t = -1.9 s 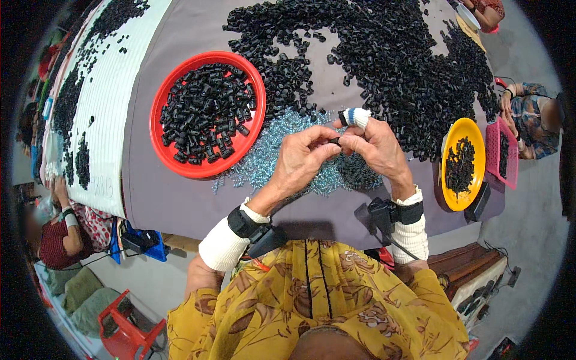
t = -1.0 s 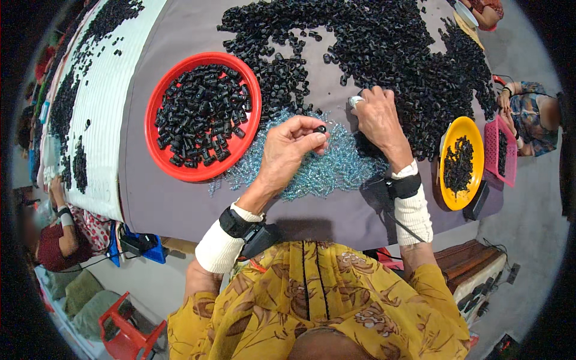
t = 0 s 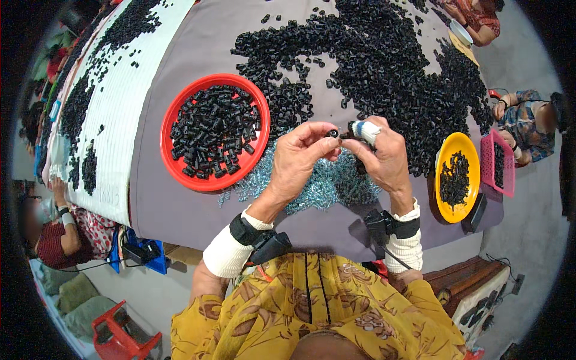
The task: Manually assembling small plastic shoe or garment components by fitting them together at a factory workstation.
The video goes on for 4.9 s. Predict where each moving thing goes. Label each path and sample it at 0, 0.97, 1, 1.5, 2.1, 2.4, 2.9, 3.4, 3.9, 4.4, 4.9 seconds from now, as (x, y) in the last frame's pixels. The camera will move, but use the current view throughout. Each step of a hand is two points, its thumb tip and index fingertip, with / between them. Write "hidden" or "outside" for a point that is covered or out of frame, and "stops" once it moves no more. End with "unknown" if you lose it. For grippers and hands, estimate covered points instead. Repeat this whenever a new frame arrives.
black plastic cord-lock barrel: (332, 134) (335, 137) (335, 137) (335, 139) (336, 145) (332, 138) (336, 141) (338, 144) (341, 148) hidden hidden
left hand: (333, 139)/(335, 130) (332, 143)/(337, 130) (332, 143)/(338, 130) (332, 146)/(338, 134) (330, 150)/(334, 138) (330, 145)/(335, 137) (330, 139)/(337, 146) (331, 141)/(338, 148) (332, 142)/(338, 155) (282, 131)/(294, 131) (255, 125)/(270, 129)
right hand: (346, 145)/(352, 137) (348, 143)/(352, 136) (348, 143)/(352, 136) (348, 147)/(353, 145) (350, 155)/(353, 152) (342, 147)/(347, 142) (332, 151)/(347, 139) (332, 153)/(348, 144) (331, 156)/(348, 150) (361, 142)/(373, 138) (348, 117)/(349, 117)

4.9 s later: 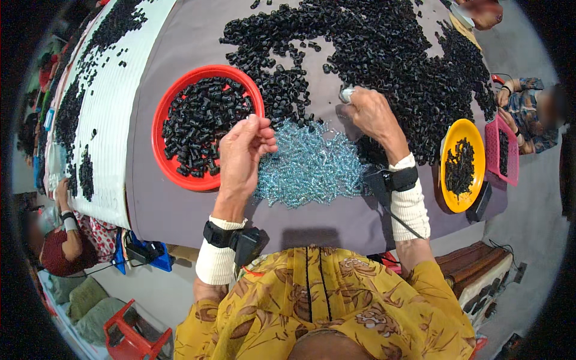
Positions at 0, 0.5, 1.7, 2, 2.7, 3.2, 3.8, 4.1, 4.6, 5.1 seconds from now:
black plastic cord-lock barrel: hidden hidden (318, 127) (322, 130) (323, 132) (331, 150) (339, 163) (334, 157) (304, 135) (306, 125)
left hand: (249, 118)/(265, 121) (295, 122)/(304, 127) (308, 127)/(316, 120) (314, 129)/(321, 124) (325, 137)/(326, 128) (331, 156)/(331, 142) (335, 169)/(342, 156) (333, 165)/(335, 155) (309, 141)/(309, 133) (309, 133)/(310, 126)
right hand: (348, 104)/(350, 104) (345, 93)/(349, 90) (345, 124)/(349, 120) (337, 134)/(339, 127) (340, 136)/(340, 128) (342, 150)/(342, 144) (344, 165)/(347, 153) (340, 143)/(344, 137) (337, 128)/(338, 124) (330, 123)/(332, 118)

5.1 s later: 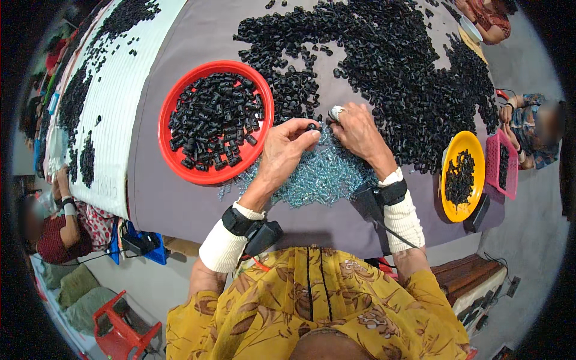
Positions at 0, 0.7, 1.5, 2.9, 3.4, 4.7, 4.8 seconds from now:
black plastic cord-lock barrel: (312, 127) (321, 126) (328, 125) (325, 129) (326, 128) (338, 137) (337, 137)
left hand: (315, 134)/(316, 128) (327, 132)/(328, 125) (326, 133)/(330, 119) (322, 137)/(324, 123) (322, 138)/(325, 123) (329, 132)/(337, 136) (327, 128)/(336, 135)
right hand: (336, 126)/(338, 122) (336, 139)/(342, 136) (339, 131)/(349, 126) (335, 136)/(342, 129) (339, 137)/(346, 131) (330, 148)/(348, 135) (331, 146)/(348, 137)

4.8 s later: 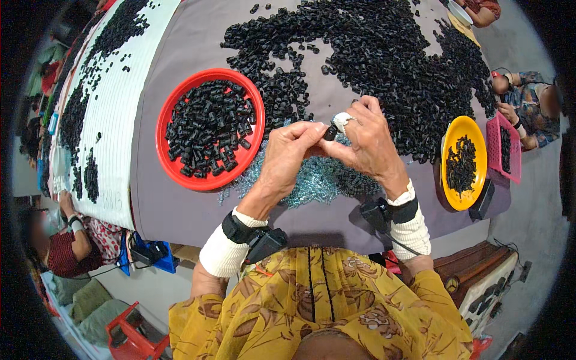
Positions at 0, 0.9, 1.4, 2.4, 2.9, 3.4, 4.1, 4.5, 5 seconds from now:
black plastic cord-lock barrel: hidden hidden hidden (329, 135) (301, 141) (302, 135) (307, 133) (312, 141) (322, 162)
left hand: (318, 125)/(328, 131) (203, 116)/(226, 116) (269, 121)/(281, 123) (323, 138)/(323, 131) (299, 145)/(301, 141) (297, 139)/(300, 132) (303, 137)/(307, 129) (311, 146)/(313, 135) (321, 169)/(323, 157)
right hand: (324, 143)/(340, 132) (369, 114)/(376, 111) (368, 106)/(372, 103) (334, 140)/(333, 129) (326, 141)/(321, 134) (344, 115)/(342, 111) (330, 126)/(333, 120) (322, 142)/(328, 136) (327, 160)/(329, 149)

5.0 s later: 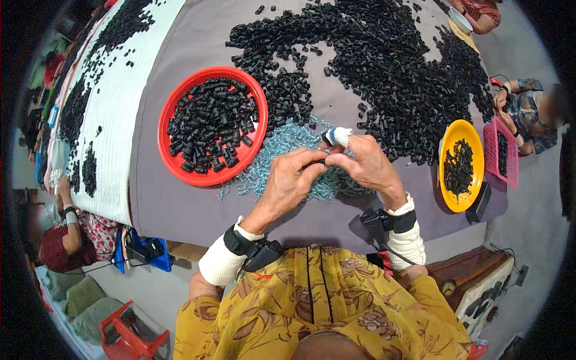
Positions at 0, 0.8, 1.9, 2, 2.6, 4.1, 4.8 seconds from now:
black plastic cord-lock barrel: (323, 161) (300, 134) (315, 131) (315, 130) (317, 125) (317, 130) (316, 129)
small black plastic plunger: hidden hidden (325, 132) (325, 132) (326, 120) hidden hidden
left hand: (322, 168)/(324, 157) (299, 138)/(303, 132) (316, 138)/(317, 126) (316, 138)/(317, 125) (318, 130)/(320, 119) (310, 137)/(314, 125) (312, 137)/(317, 127)
right hand: (328, 158)/(330, 148) (317, 105)/(318, 100) (328, 139)/(334, 137) (329, 139)/(335, 136) (329, 128)/(337, 120) (337, 140)/(338, 137) (330, 136)/(335, 135)

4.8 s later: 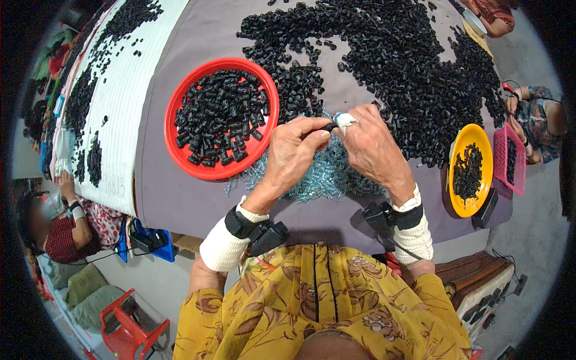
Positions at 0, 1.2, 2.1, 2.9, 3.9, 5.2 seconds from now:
black plastic cord-lock barrel: (328, 127) (323, 122) (329, 123) (334, 131) (318, 119) (303, 121)
left hand: (324, 135)/(329, 125) (320, 128)/(324, 119) (323, 123)/(330, 129) (330, 131)/(335, 137) (315, 122)/(323, 119) (302, 124)/(308, 117)
right hand: (343, 134)/(348, 134) (335, 133)/(339, 126) (322, 133)/(340, 125) (326, 140)/(342, 130) (347, 117)/(352, 111) (333, 122)/(334, 119)

